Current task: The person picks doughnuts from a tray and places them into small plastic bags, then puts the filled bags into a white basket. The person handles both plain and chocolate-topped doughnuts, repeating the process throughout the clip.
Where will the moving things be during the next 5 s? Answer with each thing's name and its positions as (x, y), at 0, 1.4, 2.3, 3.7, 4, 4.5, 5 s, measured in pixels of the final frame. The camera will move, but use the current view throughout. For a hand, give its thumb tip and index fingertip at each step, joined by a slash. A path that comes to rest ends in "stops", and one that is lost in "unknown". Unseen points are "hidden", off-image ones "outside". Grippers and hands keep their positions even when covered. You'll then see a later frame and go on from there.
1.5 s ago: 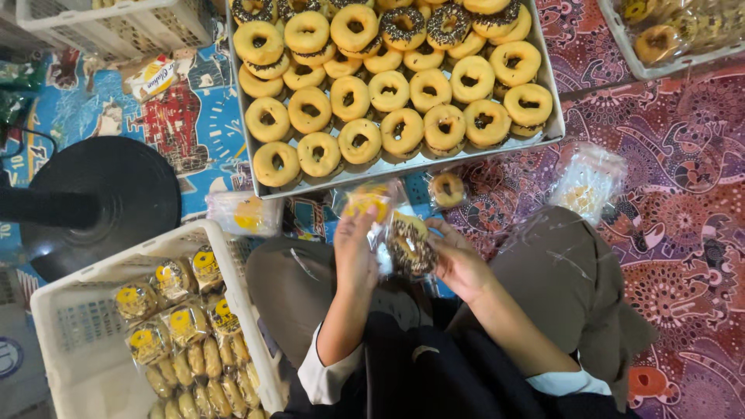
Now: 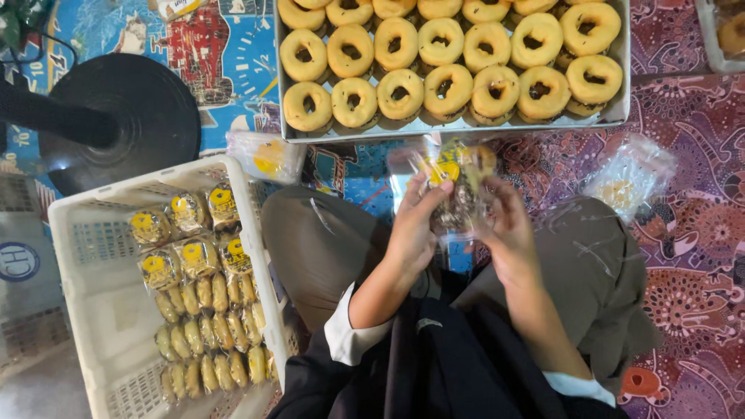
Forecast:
bagged doughnut: (482, 159) (482, 159) (482, 159) (365, 299) (264, 304) (233, 294) (252, 284)
chocolate sprinkle doughnut: (452, 203) hidden (389, 223) (347, 327) (258, 313) (226, 310) (226, 310)
clear plastic bag with yellow logo: (445, 186) hidden (389, 223) (347, 327) (258, 313) (226, 310) (226, 310)
left hand: (446, 185)/(445, 168) (449, 282)/(457, 278) (386, 247)/(384, 236) (346, 327)/(367, 267) (263, 317)/(264, 283) (228, 301)/(217, 297) (216, 282)/(177, 282)
right hand: (473, 215)/(488, 170) (498, 241)/(484, 217) (412, 226)/(412, 216) (385, 297)/(355, 297) (383, 313)/(363, 316) (392, 274)/(371, 273) (394, 267)/(375, 266)

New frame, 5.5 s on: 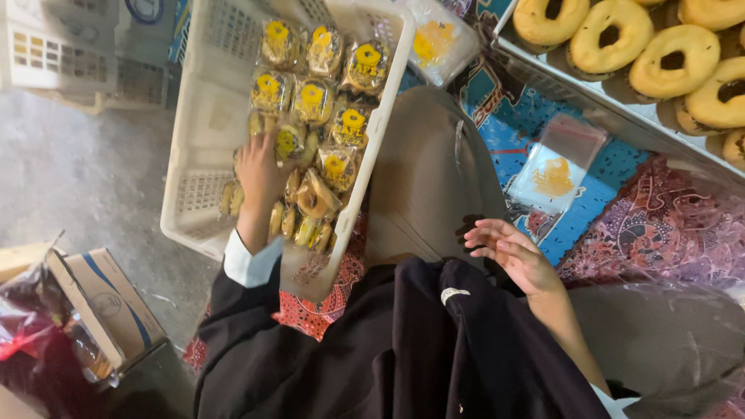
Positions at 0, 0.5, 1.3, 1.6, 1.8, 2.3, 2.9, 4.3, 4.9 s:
chocolate sprinkle doughnut: (315, 194) (300, 202) (262, 146) stops
clear plastic bag with yellow logo: (315, 194) (300, 202) (262, 146) stops
chocolate sprinkle doughnut: outside outside outside outside outside outside outside (655, 290) (587, 301)
clear plastic bag with yellow logo: (558, 166) (558, 166) (558, 166) (558, 166) (553, 176) (599, 184) (695, 190) (691, 297) (594, 309)
left hand: (299, 161)/(274, 122) (309, 206)/(278, 184) (328, 129)/(296, 98) (546, 175)/(567, 125) (528, 180)/(552, 123) (542, 147)/(566, 153) (624, 131)/(654, 148) (653, 256)/(664, 268) (605, 248)/(619, 260)
right hand: (500, 241)/(478, 222) (516, 230)/(492, 211) (589, 233)/(569, 221) (578, 167)/(585, 141) (541, 152)/(544, 139) (554, 242)/(576, 206) outside (708, 294)/(720, 275) (572, 288)/(565, 266)

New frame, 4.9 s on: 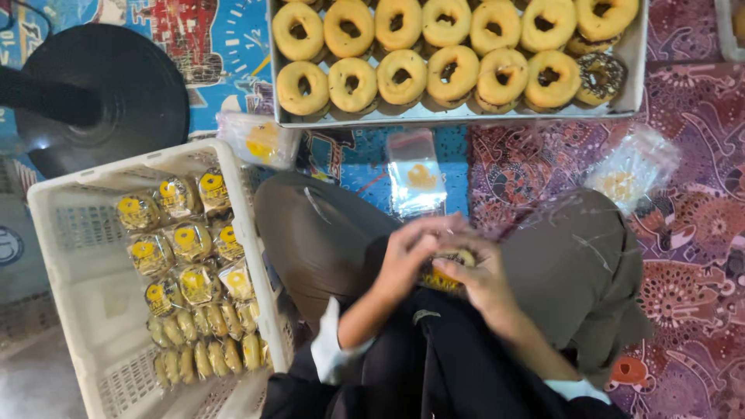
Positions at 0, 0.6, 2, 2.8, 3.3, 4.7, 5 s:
chocolate sprinkle doughnut: (449, 265) (360, 246) (486, 157) stops
clear plastic bag with yellow logo: (446, 270) (359, 245) (486, 157) stops
chocolate sprinkle doughnut: (552, 79) (552, 79) (557, 82) (471, 199) (473, 229) (363, 235) (364, 250)
clear plastic bag with yellow logo: (416, 172) (416, 172) (422, 173) (458, 178) (470, 218) (363, 235) (364, 250)
left hand: (434, 222)/(448, 224) (341, 262)/(340, 253) (394, 154)/(419, 146) (466, 174)/(469, 160) (467, 205)/(471, 193) (346, 253)/(348, 254) (355, 274)/(350, 263)
right hand: (440, 262)/(432, 248) (375, 246)/(377, 232) (552, 96)/(564, 91) (489, 209)/(491, 178) (507, 201)/(500, 186) (394, 239)/(390, 236) (380, 256)/(384, 245)

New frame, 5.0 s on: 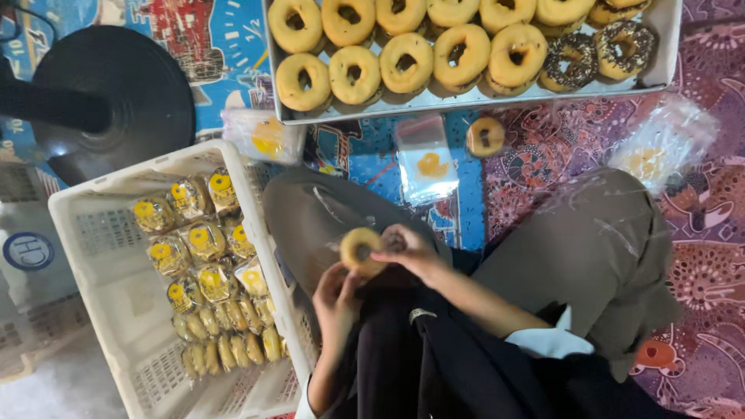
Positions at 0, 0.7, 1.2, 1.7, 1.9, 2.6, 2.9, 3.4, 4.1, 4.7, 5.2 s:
chocolate sprinkle doughnut: (485, 136) hidden hidden hidden hidden hidden hidden hidden hidden hidden (455, 269)
clear plastic bag with yellow logo: (485, 136) hidden hidden hidden hidden hidden hidden hidden hidden hidden (455, 269)
chocolate sprinkle doughnut: (363, 250) (482, 146) (482, 146) (482, 146) (482, 146) (482, 146) (482, 146) (482, 146) (482, 146) (467, 206) (448, 279)
clear plastic bag with yellow logo: (363, 250) (482, 146) (482, 146) (482, 146) (482, 146) (482, 146) (482, 146) (482, 146) (482, 146) (467, 206) (448, 279)
chocolate sprinkle doughnut: (461, 54) (461, 54) (461, 54) (492, 137) (457, 210) (462, 207) (478, 263) (448, 254) (453, 186) (471, 157) (440, 289)
clear plastic bag with yellow logo: (426, 159) (421, 172) (374, 161) (392, 157) (421, 172) (450, 216) (480, 280) (444, 270) (455, 183) (477, 154) (439, 292)
left hand: (356, 274)/(351, 263) (410, 178)/(398, 143) (348, 157)/(372, 152) (363, 138)/(391, 129) (387, 138)/(419, 132) (450, 198)/(449, 179) (464, 241)/(470, 241) (442, 238)/(459, 224) (447, 206)/(437, 199) (476, 154)/(465, 141) (421, 304)/(438, 249)
right hand: (381, 255)/(385, 242) (405, 164)/(401, 152) (427, 166)/(407, 147) (522, 143)/(491, 117) (487, 193)/(457, 171) (483, 187)/(477, 181) (503, 224)/(500, 210) (451, 262)/(445, 246) (467, 187)/(470, 178) (513, 137)/(510, 138) (458, 236)/(430, 224)

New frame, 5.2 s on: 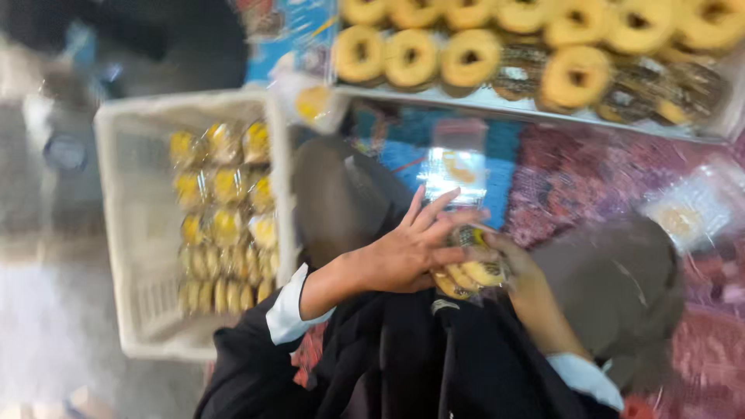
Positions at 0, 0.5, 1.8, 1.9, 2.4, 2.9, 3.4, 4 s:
chocolate sprinkle doughnut: (480, 265) (249, 277) (196, 238) stops
clear plastic bag with yellow logo: (480, 265) (249, 277) (196, 238) stops
chocolate sprinkle doughnut: (468, 274) (257, 282) (228, 244) stops
clear plastic bag with yellow logo: (468, 274) (257, 282) (228, 244) stops
chocolate sprinkle doughnut: (454, 282) (260, 290) (260, 249) stops
clear plastic bag with yellow logo: (454, 282) (262, 290) (260, 249) stops
chocolate sprinkle doughnut: (469, 58) (469, 58) (469, 58) (469, 58) (469, 58) (469, 58) (469, 58) (476, 202)
clear plastic bag with yellow logo: (456, 163) (456, 163) (456, 163) (456, 163) (456, 163) (458, 182) (410, 136) (460, 139)
left hand: (433, 286)/(473, 238) (248, 295)/(247, 247) (196, 234)/(172, 225) (223, 213)/(184, 206) (379, 167)/(363, 132) (448, 190)/(449, 138) (386, 119)/(413, 116) (443, 122)/(474, 120)
right hand: (492, 238)/(467, 219) (375, 269)/(371, 236) (429, 245)/(422, 232) (429, 245)/(422, 232) (494, 211)/(497, 191) (460, 159)/(462, 148) (487, 108)/(477, 90) (499, 199)/(480, 181)

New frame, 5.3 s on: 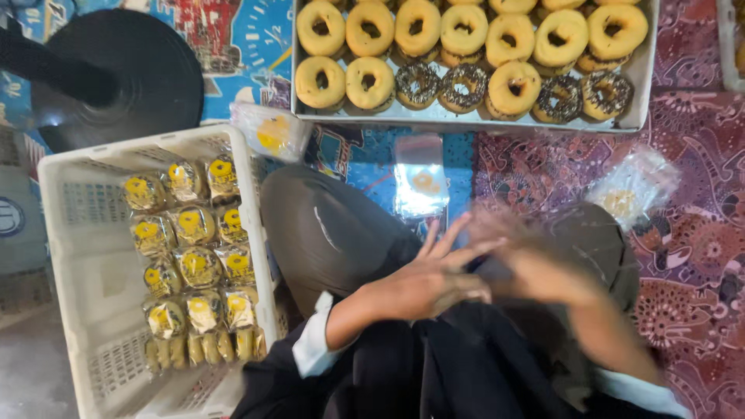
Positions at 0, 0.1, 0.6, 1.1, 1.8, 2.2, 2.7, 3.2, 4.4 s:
chocolate sprinkle doughnut: (459, 273) (460, 281) (337, 227) (483, 150) (481, 160) stops
clear plastic bag with yellow logo: (457, 270) (460, 281) (337, 227) (483, 150) (481, 160) stops
chocolate sprinkle doughnut: (320, 81) (320, 81) (320, 81) (320, 81) (320, 81) (322, 83) (436, 206) (446, 183) (390, 215)
clear plastic bag with yellow logo: (420, 175) (420, 175) (420, 175) (420, 175) (403, 171) (325, 174) (412, 152) (441, 174) (390, 213)
left hand: (473, 287)/(482, 281) (455, 264)/(480, 259) (320, 249)/(316, 246) (419, 184)/(411, 151) (377, 162)/(381, 156) (291, 163)/(319, 153) (415, 160)/(427, 142) (442, 174)/(438, 165) (363, 214)/(366, 215)
right hand: (485, 274)/(478, 234) (461, 285)/(455, 265) (362, 235)/(363, 236) (479, 155)/(490, 148) (402, 203)/(400, 176) (331, 109)/(331, 91) (461, 205)/(439, 195) (461, 212)/(486, 183) (411, 204)/(405, 203)

